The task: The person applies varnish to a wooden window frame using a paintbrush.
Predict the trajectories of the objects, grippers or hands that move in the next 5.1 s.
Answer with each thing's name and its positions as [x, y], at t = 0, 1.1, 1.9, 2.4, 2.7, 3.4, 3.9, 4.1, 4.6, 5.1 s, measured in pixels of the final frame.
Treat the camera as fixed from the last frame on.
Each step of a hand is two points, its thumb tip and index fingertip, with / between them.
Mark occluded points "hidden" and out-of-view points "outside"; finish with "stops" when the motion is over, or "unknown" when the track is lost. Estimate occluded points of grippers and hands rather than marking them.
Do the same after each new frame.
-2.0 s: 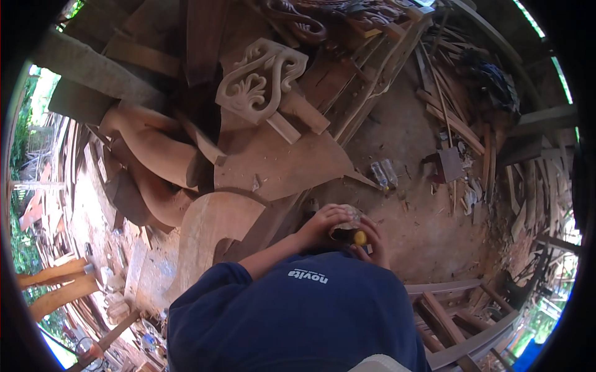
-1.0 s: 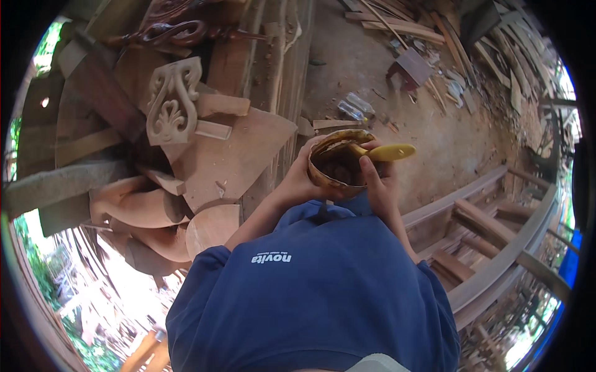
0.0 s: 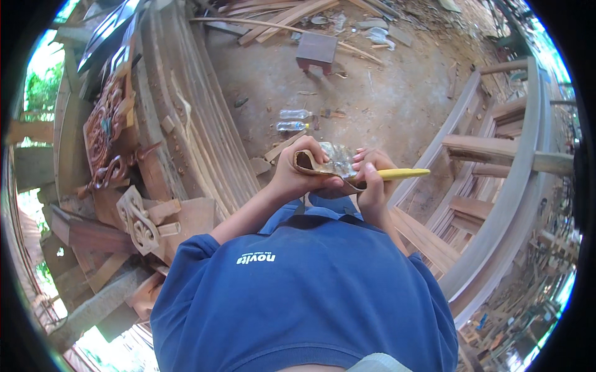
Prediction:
stained plastic varnish container: [328, 167] [438, 161] [463, 165] [509, 165] [519, 165] [520, 158] [517, 139] [519, 134] [513, 141] [520, 145]
yellow-handled paintbrush: [386, 174] [455, 197] [472, 194] [529, 186] [537, 180] [542, 153] [536, 139] [539, 141] [538, 139] [510, 122]
left hand: [336, 188]/[321, 159] [441, 156]/[440, 157] [464, 139]/[462, 152] [517, 142]/[512, 161] [527, 146]/[522, 166] [528, 146]/[529, 166] [527, 127]/[522, 146] [529, 122]/[525, 144] [523, 130]/[521, 151] [528, 132]/[524, 153]
right hand: [367, 168]/[362, 173] [458, 195]/[457, 188] [478, 198]/[472, 188] [528, 184]/[531, 183] [535, 177]/[540, 176] [539, 153]/[545, 155] [534, 139]/[539, 142] [534, 138]/[541, 139] [534, 139]/[541, 138] [530, 128]/[532, 127]

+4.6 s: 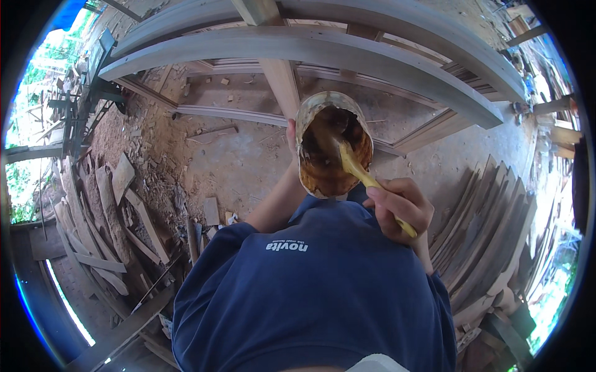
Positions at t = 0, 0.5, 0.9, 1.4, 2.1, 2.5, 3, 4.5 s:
stained plastic varnish container: [333, 145] [344, 144] [334, 168] [332, 175] [333, 177] [333, 177] [335, 167] [326, 158]
yellow-handled paintbrush: [365, 179] [342, 208] [377, 209] [377, 217] [374, 220] [370, 218] [369, 219] [360, 215]
left hand: [287, 118]/[327, 107] [295, 120]/[340, 113] [318, 142]/[352, 152] [319, 151]/[347, 164] [319, 153]/[345, 166] [321, 155]/[345, 168] [312, 139]/[340, 144] [305, 130]/[336, 134]
right hand: [377, 195]/[370, 188] [348, 197]/[328, 176] [341, 194]/[329, 186] [325, 202]/[320, 196] [322, 195]/[316, 192] [322, 197]/[317, 189] [332, 197]/[335, 190] [325, 177]/[308, 170]

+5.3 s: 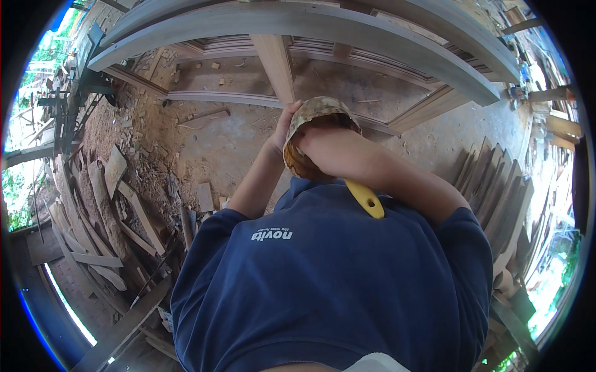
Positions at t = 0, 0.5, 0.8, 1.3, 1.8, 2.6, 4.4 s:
stained plastic varnish container: [318, 130] [320, 138] [324, 137] [332, 129] [337, 119] [358, 123] [329, 125]
yellow-handled paintbrush: [359, 193] [363, 200] [364, 196] [368, 165] [372, 121] [384, 138] [473, 102]
left hand: [298, 99]/[328, 105] [310, 106]/[335, 115] [316, 108]/[342, 120] [308, 101]/[341, 109] [306, 90]/[340, 93] [325, 95]/[357, 97] [312, 124]/[327, 119]
right hand: [312, 157]/[304, 144] [319, 171]/[313, 165] [322, 167]/[317, 161] [365, 169]/[359, 153] [373, 132]/[368, 116] [391, 143]/[389, 136] [472, 115]/[473, 108]

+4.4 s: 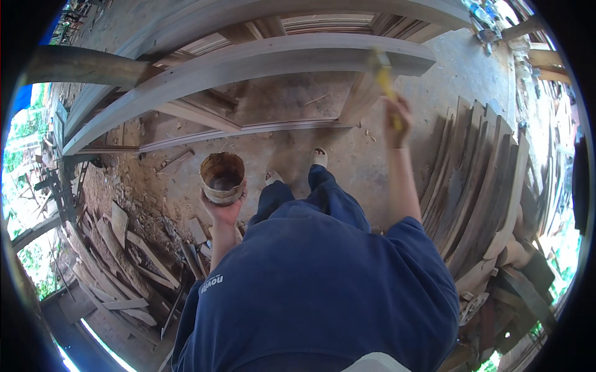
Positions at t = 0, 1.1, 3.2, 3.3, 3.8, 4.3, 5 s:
stained plastic varnish container: [223, 178] [228, 159] [178, 219] [172, 223] [164, 210] [165, 198] [151, 189]
yellow-handled paintbrush: [386, 86] [356, 87] [271, 25] [199, 46] [259, 30] [123, 101] [350, 63]
left hand: [203, 186]/[223, 171] [209, 160]/[234, 152] [170, 230]/[177, 213] [165, 236]/[171, 220] [154, 223]/[162, 208] [152, 210]/[162, 197] [146, 194]/[141, 187]
right hand: [389, 103]/[389, 94] [355, 99]/[358, 89] [251, 3]/[258, 2] [181, 34]/[189, 29] [258, 14]/[264, 15] [120, 102]/[124, 99] [353, 54]/[353, 50]

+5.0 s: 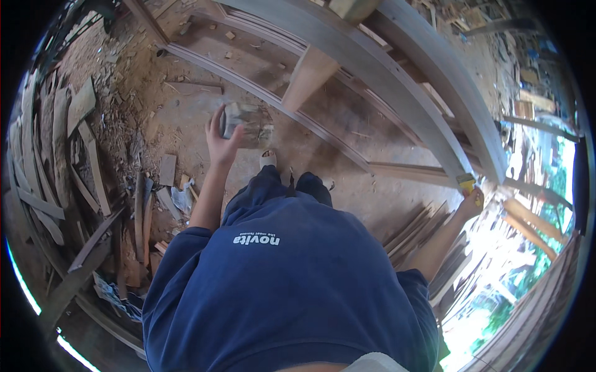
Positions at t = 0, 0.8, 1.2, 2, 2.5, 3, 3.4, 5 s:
stained plastic varnish container: [246, 126] [228, 159] [247, 163] [307, 157] [295, 126] [254, 125] [295, 121] [350, 172]
yellow-handled paintbrush: [468, 188] [437, 150] [429, 158] [341, 177] [331, 156] [413, 138] [447, 185] [450, 185]
left hand: [235, 126]/[224, 108] [225, 154]/[203, 142] [221, 158]/[230, 152] [280, 127]/[311, 130] [264, 117]/[296, 114] [234, 121]/[254, 115] [283, 112]/[298, 117] [348, 168]/[349, 164]
right hand: [475, 188]/[475, 184] [439, 162]/[440, 157] [421, 153]/[425, 155] [342, 182]/[335, 179] [334, 164]/[333, 159] [406, 156]/[410, 148] [439, 188]/[441, 189] [443, 198]/[446, 186]

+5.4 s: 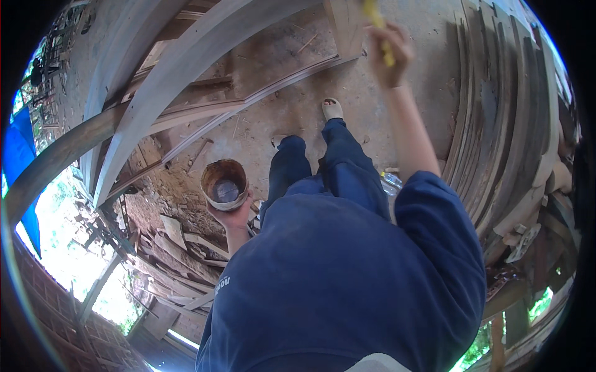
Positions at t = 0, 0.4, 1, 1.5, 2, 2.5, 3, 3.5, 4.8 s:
stained plastic varnish container: [224, 184] [227, 201] [243, 203] [241, 211] [223, 205] [202, 205] [192, 211] [183, 208] [163, 226]
yellow-handled paintbrush: [377, 23] [373, 26] [326, 34] [325, 10] [212, 213] [193, 195] outside [155, 137] [114, 173]
left hand: [209, 195]/[223, 177] [211, 215]/[220, 194] [226, 219]/[236, 199] [230, 229]/[234, 209] [205, 217]/[213, 196] [190, 217]/[196, 200] [183, 226]/[187, 210] [173, 225]/[177, 206] [160, 237]/[161, 225]
right hand: [372, 32]/[367, 29] [366, 38]/[367, 32] [335, 48]/[329, 49] [320, 17]/[316, 17] [215, 214]/[213, 217] [198, 194]/[193, 193] outside [169, 148]/[163, 150] [120, 176]/[119, 178]

